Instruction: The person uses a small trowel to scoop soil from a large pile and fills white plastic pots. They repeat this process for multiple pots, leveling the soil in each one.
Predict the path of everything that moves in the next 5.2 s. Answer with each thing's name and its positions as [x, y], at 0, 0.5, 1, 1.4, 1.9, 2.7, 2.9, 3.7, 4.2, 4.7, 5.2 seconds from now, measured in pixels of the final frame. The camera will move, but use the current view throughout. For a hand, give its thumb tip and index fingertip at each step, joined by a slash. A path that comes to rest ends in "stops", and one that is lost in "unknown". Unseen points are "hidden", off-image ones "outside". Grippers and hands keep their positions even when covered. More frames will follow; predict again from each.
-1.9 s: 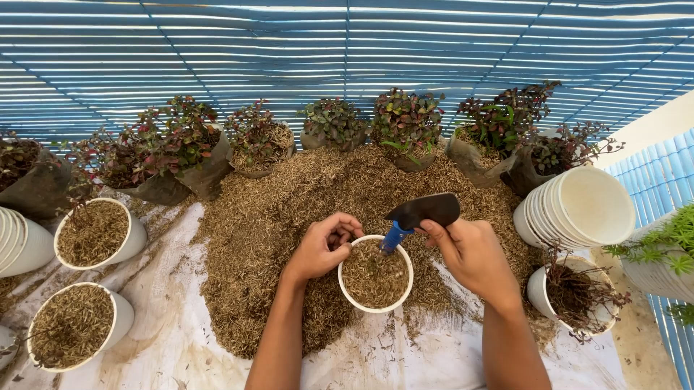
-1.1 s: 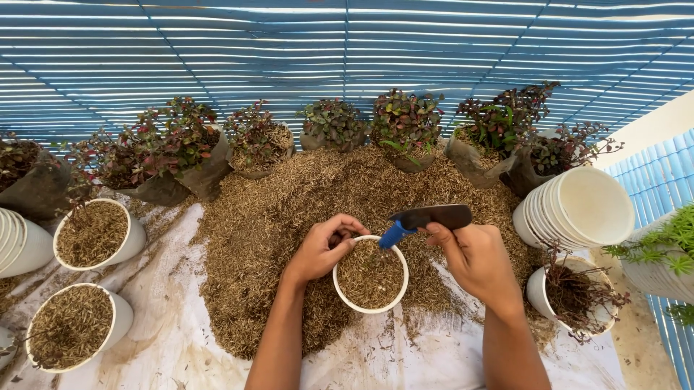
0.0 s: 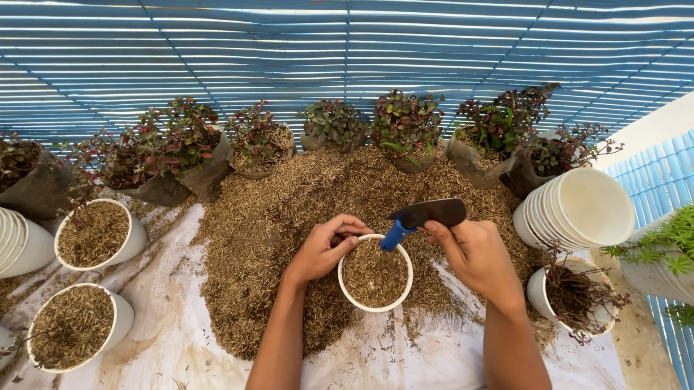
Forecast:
black trowel with blue handle: [415, 217] [415, 216] [416, 216] [412, 217] [409, 215] [480, 230] [458, 286] [500, 305] [455, 238] [453, 270] [433, 259]
right hand: [434, 223]/[427, 234] [433, 224]/[425, 233] [433, 222]/[426, 233] [428, 221]/[425, 231] [424, 220]/[422, 230] [482, 212]/[478, 221] [460, 278]/[454, 289] [512, 296]/[506, 290] [459, 236]/[457, 207] [450, 255]/[449, 242] [429, 237]/[422, 227]

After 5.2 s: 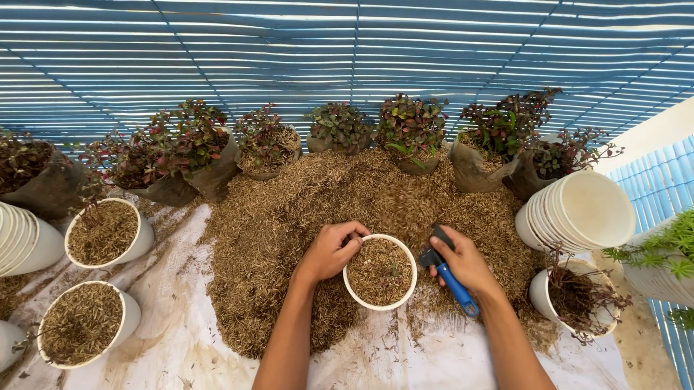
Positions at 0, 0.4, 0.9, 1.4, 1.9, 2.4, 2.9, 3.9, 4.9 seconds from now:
black trowel with blue handle: [437, 263] [447, 264] [438, 281] [437, 274] [437, 267] [434, 257] [472, 270] [450, 267] [438, 271]
left hand: [359, 245]/[368, 244] [355, 246]/[367, 237] [354, 252]/[373, 242] [353, 247]/[374, 234] [360, 246]/[374, 230] [361, 247]/[370, 231] [354, 243]/[371, 238] [360, 245]/[371, 230] [361, 243]/[371, 229]
right hand: [433, 241]/[426, 231] [450, 248]/[438, 246] [433, 264]/[433, 274] [431, 259]/[428, 266] [433, 250]/[421, 248] [428, 237]/[419, 237] [476, 250]/[474, 246] [454, 243]/[447, 232] [431, 251]/[417, 248]

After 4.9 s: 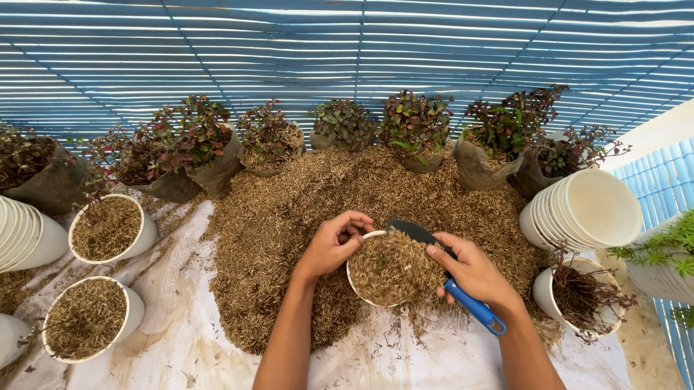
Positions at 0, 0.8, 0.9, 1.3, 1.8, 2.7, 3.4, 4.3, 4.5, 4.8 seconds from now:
black trowel with blue handle: [439, 269] [427, 248] [439, 237] [457, 279] [447, 264] [436, 264] [469, 214] [449, 212] [445, 215] [444, 214]
left hand: [361, 241]/[372, 226] [364, 235]/[373, 224] [359, 236]/[370, 223] [352, 243]/[368, 223] [359, 236]/[369, 223] [359, 239]/[370, 227] [357, 241]/[370, 232] [353, 246]/[367, 240] stops
right hand: [432, 249]/[418, 245] [420, 237]/[414, 230] [442, 223]/[439, 214] [455, 262]/[455, 256] [455, 244]/[445, 238] [440, 245]/[426, 235] [468, 203]/[466, 219] [460, 218]/[465, 250] [448, 219]/[457, 253] [451, 222]/[460, 253]

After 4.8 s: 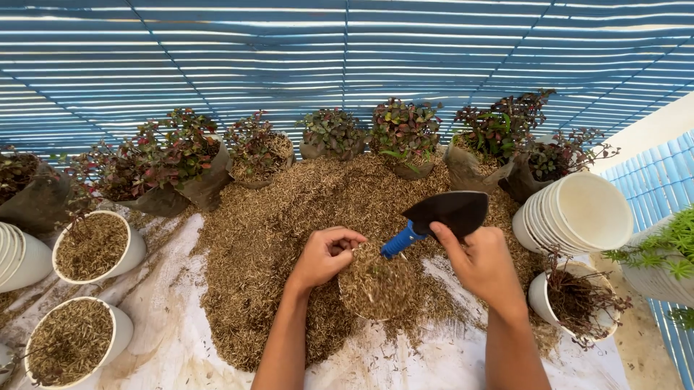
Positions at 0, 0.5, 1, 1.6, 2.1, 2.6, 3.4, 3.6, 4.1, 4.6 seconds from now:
black trowel with blue handle: [433, 221] [437, 222] [439, 223] [447, 215] [440, 220] [437, 222] [442, 221] [437, 224] [439, 224] [441, 220]
right hand: [440, 229]/[450, 260] [443, 233]/[439, 251] [447, 233]/[442, 250] [448, 225]/[441, 243] [443, 232]/[437, 246] [442, 233]/[435, 240] [447, 229]/[437, 241] [445, 230]/[434, 241] [450, 232]/[437, 232] [452, 226]/[440, 239]

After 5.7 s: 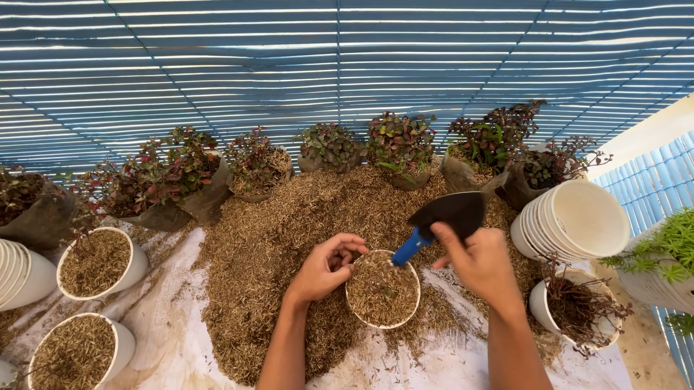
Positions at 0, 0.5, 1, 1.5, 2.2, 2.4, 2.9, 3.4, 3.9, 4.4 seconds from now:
left hand: [351, 271]/[362, 246] [352, 268]/[364, 239] [349, 272]/[362, 243] [350, 276]/[363, 246] [347, 278]/[363, 243] [348, 275]/[364, 242] [348, 271]/[361, 249] [350, 272]/[358, 260] [355, 271]/[362, 254] [354, 272]/[358, 253]
right hand: [443, 229]/[441, 259] [444, 233]/[433, 244] [443, 238]/[444, 265] [455, 230]/[442, 238] [446, 234]/[434, 235] [450, 235]/[440, 227] [438, 234]/[460, 264] [434, 235]/[446, 266] [439, 234]/[441, 264] [439, 228]/[438, 264]

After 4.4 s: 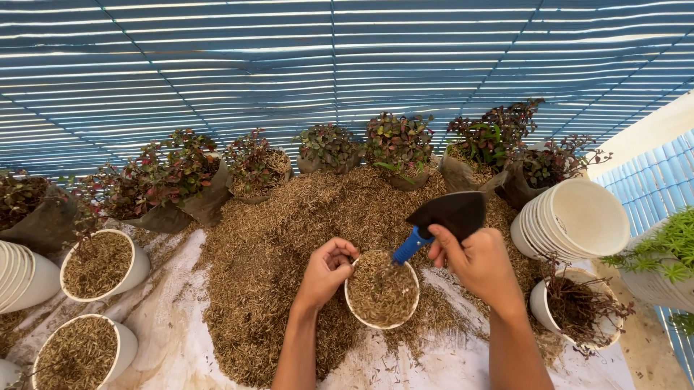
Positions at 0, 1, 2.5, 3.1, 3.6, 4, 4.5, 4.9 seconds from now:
black trowel with blue handle: [436, 224] [440, 220] [428, 225] [434, 224] [449, 210] [435, 244] [432, 256] [433, 276]
right hand: [434, 225]/[434, 262] [430, 222]/[425, 253] [425, 228]/[425, 258] [425, 223]/[421, 251] [446, 216]/[444, 245] [428, 230]/[423, 219] [411, 231]/[402, 233] [404, 256]/[411, 262]

